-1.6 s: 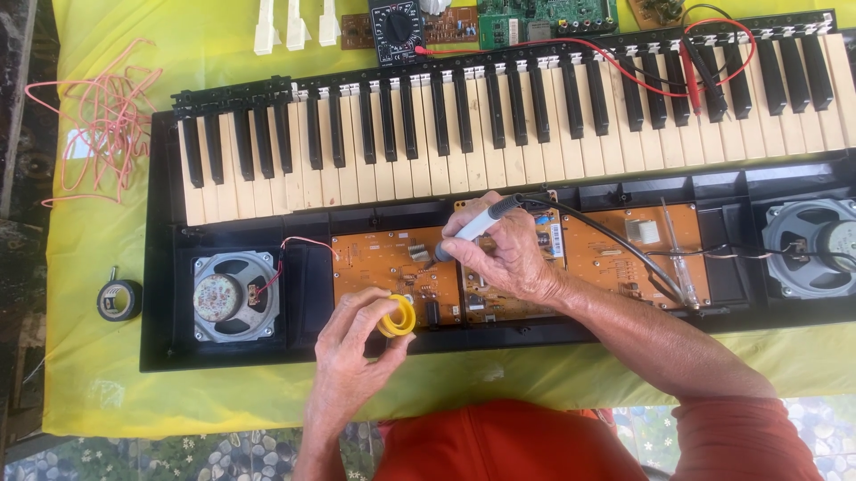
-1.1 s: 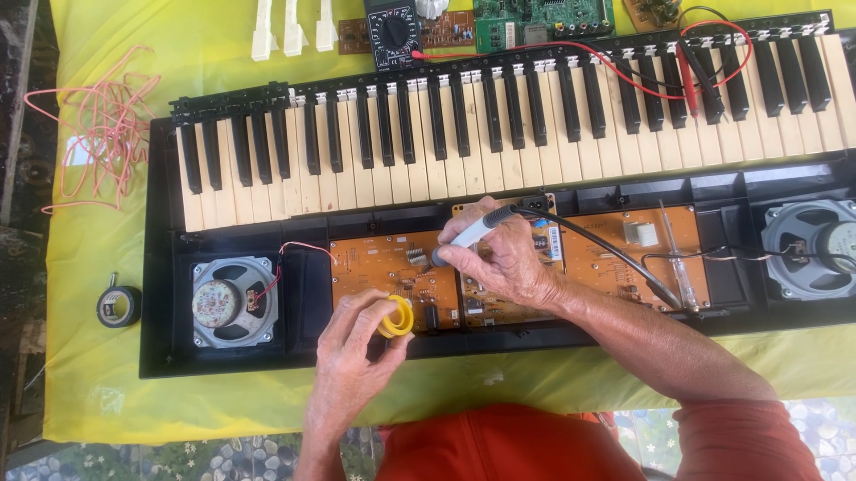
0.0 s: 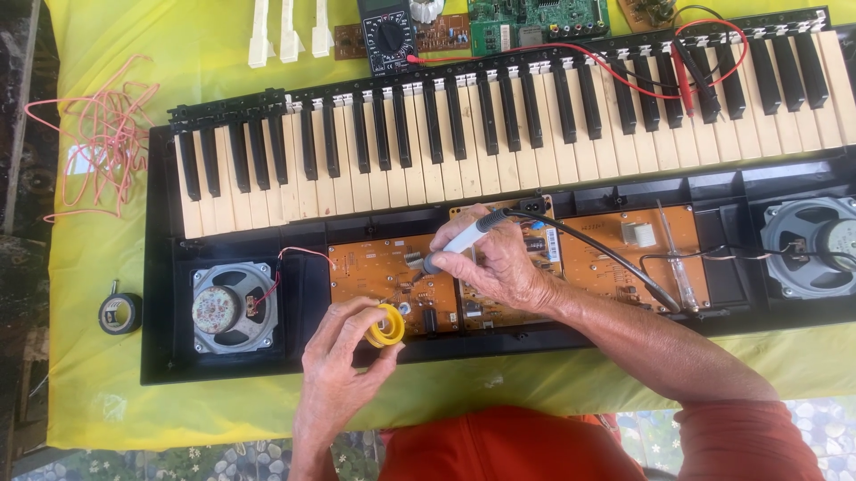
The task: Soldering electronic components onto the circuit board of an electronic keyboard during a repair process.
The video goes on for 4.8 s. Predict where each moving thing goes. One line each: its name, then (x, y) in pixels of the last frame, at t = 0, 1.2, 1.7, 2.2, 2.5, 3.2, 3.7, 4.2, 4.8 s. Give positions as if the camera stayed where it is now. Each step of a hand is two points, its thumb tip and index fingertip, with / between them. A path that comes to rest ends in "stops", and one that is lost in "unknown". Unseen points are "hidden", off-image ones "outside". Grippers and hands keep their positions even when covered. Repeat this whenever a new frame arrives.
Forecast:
grey and white soldering iron: (463, 240) (453, 247) (453, 248) (458, 246) (461, 243) (463, 235) (460, 238) (462, 240) (484, 219)
yellow solder wire spool: (385, 326) (376, 326) (373, 326) (370, 326) (365, 325) (111, 287) (115, 255) (127, 259) (136, 266)
left hand: (399, 343)/(383, 313) (392, 341)/(376, 313) (390, 340)/(374, 313) (382, 338)/(372, 316) (374, 336)/(365, 315) (130, 283)/(105, 295) (130, 257)/(111, 262) (145, 271)/(130, 266) (150, 282)/(135, 273)
right hand: (438, 256)/(440, 248) (429, 263)/(426, 248) (429, 266)/(426, 248) (432, 261)/(424, 252) (434, 257)/(425, 250) (433, 249)/(428, 238) (431, 257)/(421, 249) (435, 255)/(431, 246) (454, 232)/(451, 223)

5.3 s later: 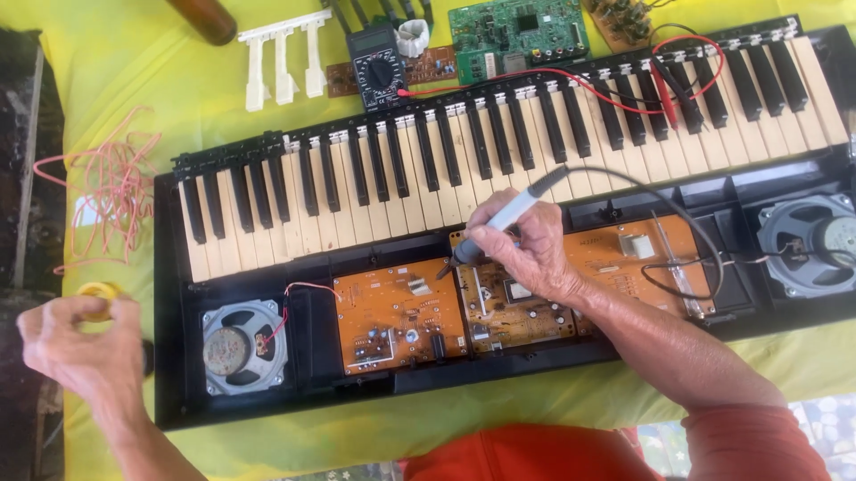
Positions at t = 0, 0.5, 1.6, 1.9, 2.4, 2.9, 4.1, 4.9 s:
grey and white soldering iron: (504, 218) (540, 172) (505, 211) (509, 251) (549, 230) (544, 222) (541, 229) (537, 225)
yellow solder wire spool: (98, 301) (416, 273) (428, 258) (441, 271) (444, 247) (447, 247) (451, 248) (455, 248)
left hand: (112, 303)/(100, 304) (416, 295)/(415, 281) (438, 279)/(438, 252) (446, 282)/(455, 260) (449, 264)/(453, 230) (449, 259)/(459, 231) (456, 258)/(457, 233) (464, 261)/(461, 234)
right hand: (477, 226)/(470, 224) (504, 186)/(502, 192) (484, 215)/(485, 214) (466, 248)/(490, 249) (499, 204)/(515, 230) (501, 196)/(516, 222) stops

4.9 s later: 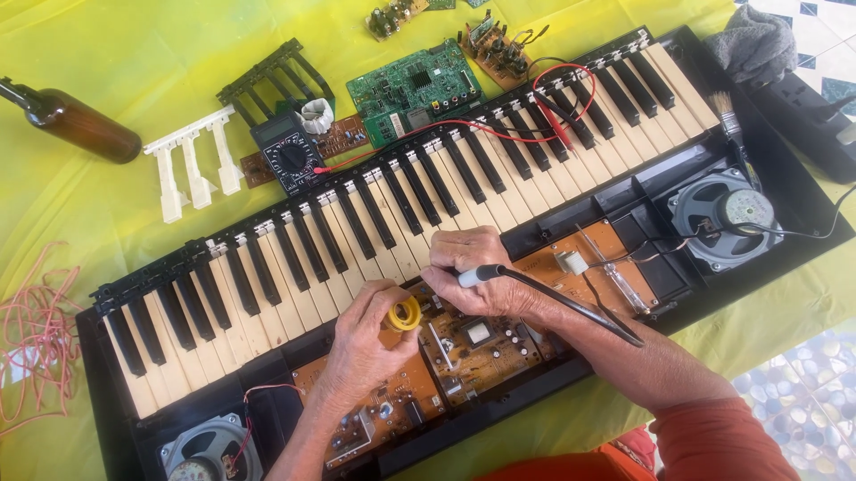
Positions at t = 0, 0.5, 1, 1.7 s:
grey and white soldering iron: (469, 278) (474, 277) (478, 278) (511, 227)
yellow solder wire spool: (404, 313) (405, 310) (404, 315) outside
left hand: (417, 322)/(406, 299) (421, 317)/(405, 297) (423, 321)/(408, 300) (14, 424)/outside
right hand: (426, 263)/(454, 280) (434, 257)/(463, 276) (430, 264)/(460, 285) (465, 218)/(479, 245)

